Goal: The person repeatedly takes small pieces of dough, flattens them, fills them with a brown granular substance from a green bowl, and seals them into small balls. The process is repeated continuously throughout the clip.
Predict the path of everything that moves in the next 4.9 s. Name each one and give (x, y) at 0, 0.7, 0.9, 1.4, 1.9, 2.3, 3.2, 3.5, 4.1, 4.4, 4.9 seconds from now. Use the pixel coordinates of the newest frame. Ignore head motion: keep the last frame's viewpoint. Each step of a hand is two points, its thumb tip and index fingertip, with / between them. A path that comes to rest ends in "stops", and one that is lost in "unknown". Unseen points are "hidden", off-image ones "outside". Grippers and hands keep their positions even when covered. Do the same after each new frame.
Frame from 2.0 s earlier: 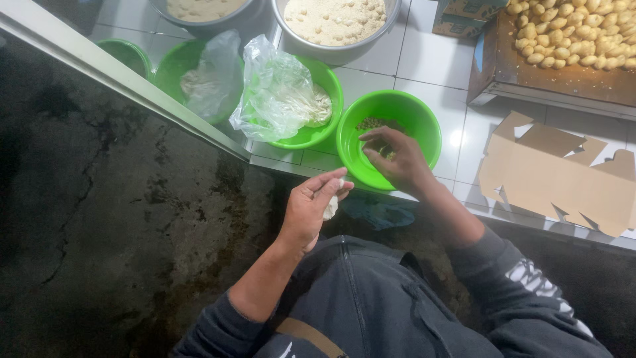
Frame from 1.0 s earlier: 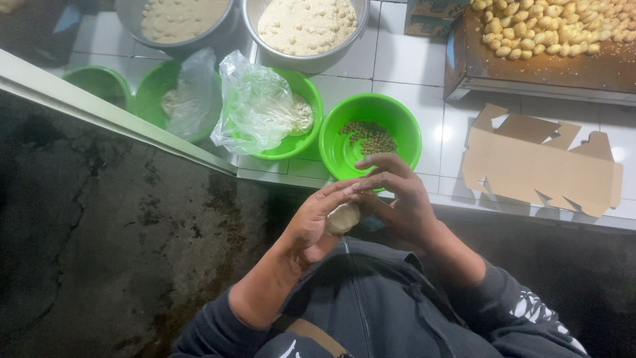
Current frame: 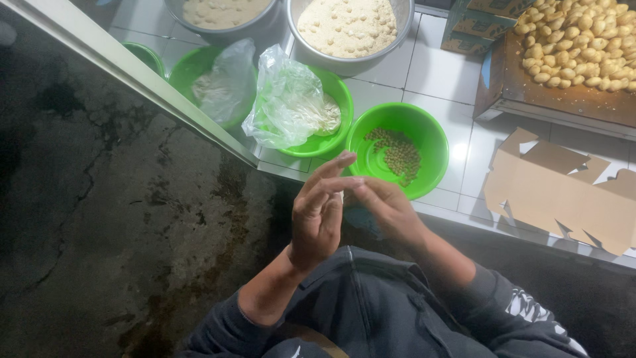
lump of pale dough: (338, 198) (336, 196) (338, 196) (340, 200) (328, 200) (325, 198) (345, 213) (351, 217) (348, 222) (350, 223) (322, 188)
left hand: (339, 185)/(360, 177) (355, 188)/(360, 181) (357, 189)/(358, 182) (362, 194)/(369, 183) (338, 179)/(347, 169) (344, 195)/(347, 181) (355, 193)/(358, 186) (358, 194)/(365, 187) (360, 201)/(371, 188) (353, 196)/(373, 192) (328, 180)/(328, 160)
right hand: (356, 187)/(341, 183) (365, 195)/(367, 182) (368, 198)/(369, 185) (371, 194)/(377, 184) (388, 153)/(386, 144) (379, 154)/(375, 147) (364, 199)/(372, 185) (366, 201)/(371, 186) (366, 210)/(361, 193) (377, 134)/(399, 95) (338, 198)/(334, 182)

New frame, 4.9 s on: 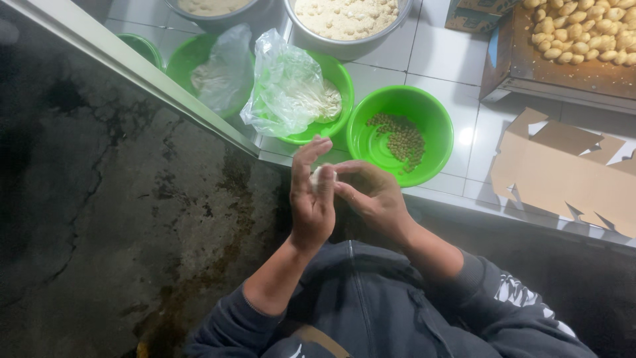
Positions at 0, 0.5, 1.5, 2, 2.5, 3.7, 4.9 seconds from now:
lump of pale dough: (320, 179) (341, 197) (339, 205) (318, 196) (324, 201) (344, 213) hidden
left hand: (326, 171)/(325, 150) (344, 176)/(355, 171) (345, 179)/(360, 170) (324, 171)/(331, 159) (345, 194)/(349, 181) (350, 188)/(361, 178) (335, 187)/(356, 174)
right hand: (337, 189)/(333, 173) (356, 182)/(354, 171) (362, 189)/(367, 179) (373, 172)/(366, 159) (397, 147)/(399, 140) (360, 193)/(363, 176) (355, 179)/(342, 175)

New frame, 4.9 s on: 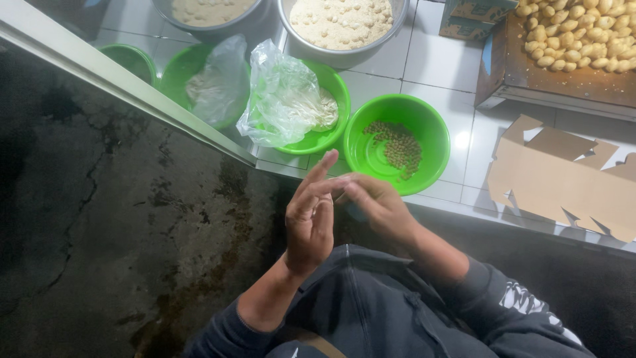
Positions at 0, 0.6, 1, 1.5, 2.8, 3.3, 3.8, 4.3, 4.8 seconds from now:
lump of pale dough: hidden (330, 206) (327, 198) (328, 201) (332, 211) (345, 215) (348, 220) (348, 223) (329, 197)
left hand: (327, 193)/(346, 180) (329, 188)/(344, 183) (339, 191)/(339, 184) (343, 195)/(350, 184) (338, 189)/(343, 178) (348, 186)/(356, 183) (354, 193)/(363, 181) (355, 201)/(369, 190) (326, 184)/(346, 175)
right hand: (348, 184)/(335, 180) (353, 193)/(352, 176) (351, 194)/(350, 182) (357, 195)/(354, 185) (348, 195)/(347, 185) (356, 201)/(360, 183) (364, 201)/(363, 186) (383, 185)/(378, 183) (345, 187)/(331, 182)

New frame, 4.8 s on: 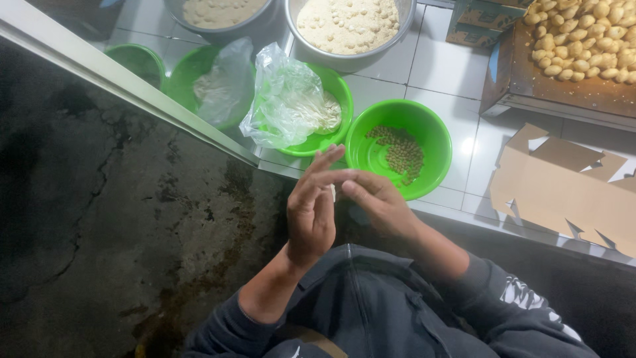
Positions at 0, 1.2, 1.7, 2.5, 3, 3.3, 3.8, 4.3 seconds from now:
lump of pale dough: (331, 194) (334, 204) (328, 202) (324, 209) (329, 211) (333, 214) (342, 218) (337, 215)
left hand: (328, 182)/(347, 174) (346, 182)/(346, 182) (343, 190)/(349, 176) (333, 190)/(339, 175) (340, 192)/(346, 181) (343, 193)/(350, 184) (344, 193)/(356, 184) (341, 199)/(351, 186)
right hand: (347, 186)/(333, 182) (374, 180)/(365, 171) (405, 130)/(401, 120) (385, 153)/(386, 146) (348, 191)/(349, 180) (352, 195)/(354, 184) (354, 201)/(356, 185) (355, 197)/(352, 181)

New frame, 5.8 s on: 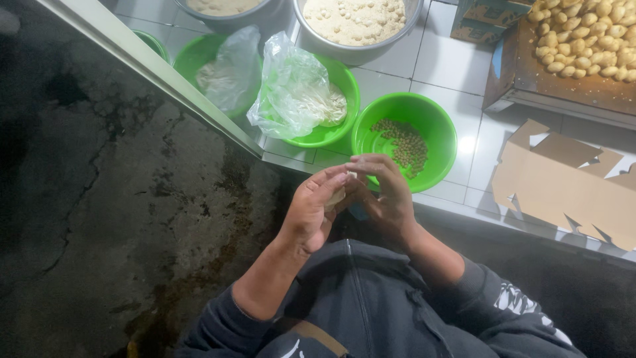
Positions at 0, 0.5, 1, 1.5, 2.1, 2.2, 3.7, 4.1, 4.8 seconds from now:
lump of pale dough: (336, 195) (339, 194) (333, 189) (333, 194) (333, 201) (335, 201) (351, 212) (348, 212) (340, 189)
left hand: (340, 177)/(352, 171) (341, 179)/(349, 178) (349, 183)/(358, 169) (352, 187)/(359, 176) (345, 183)/(351, 168) (345, 182)/(353, 170) (357, 188)/(370, 180) (358, 188)/(368, 176) (338, 180)/(358, 172)
right hand: (350, 186)/(349, 168) (371, 178)/(364, 170) (367, 184)/(368, 172) (392, 153)/(390, 146) (391, 154)/(392, 150) (392, 155)/(393, 151) (367, 194)/(369, 183) (368, 196)/(363, 181) (354, 189)/(337, 181)

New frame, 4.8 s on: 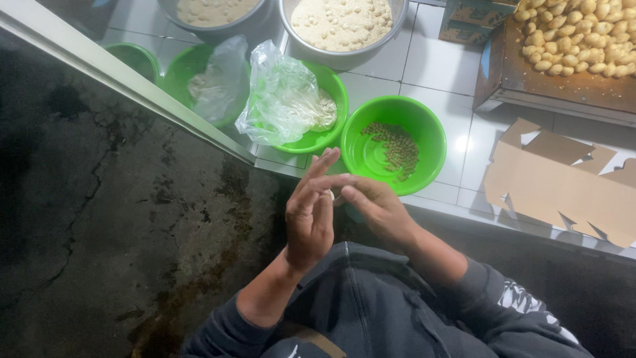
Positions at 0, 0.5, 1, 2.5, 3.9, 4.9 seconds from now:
lump of pale dough: (329, 195) (325, 196) (334, 204) (326, 202) (331, 218) (312, 201)
left hand: (326, 186)/(346, 177) (318, 175)/(345, 175) (342, 183)/(343, 177) (350, 199)/(355, 187) (337, 193)/(354, 181) (316, 191)/(333, 179)
right hand: (345, 194)/(329, 186) (359, 179)/(348, 170) (351, 194)/(350, 182) (388, 169)/(386, 159) (346, 200)/(346, 190) (345, 170)/(331, 168)

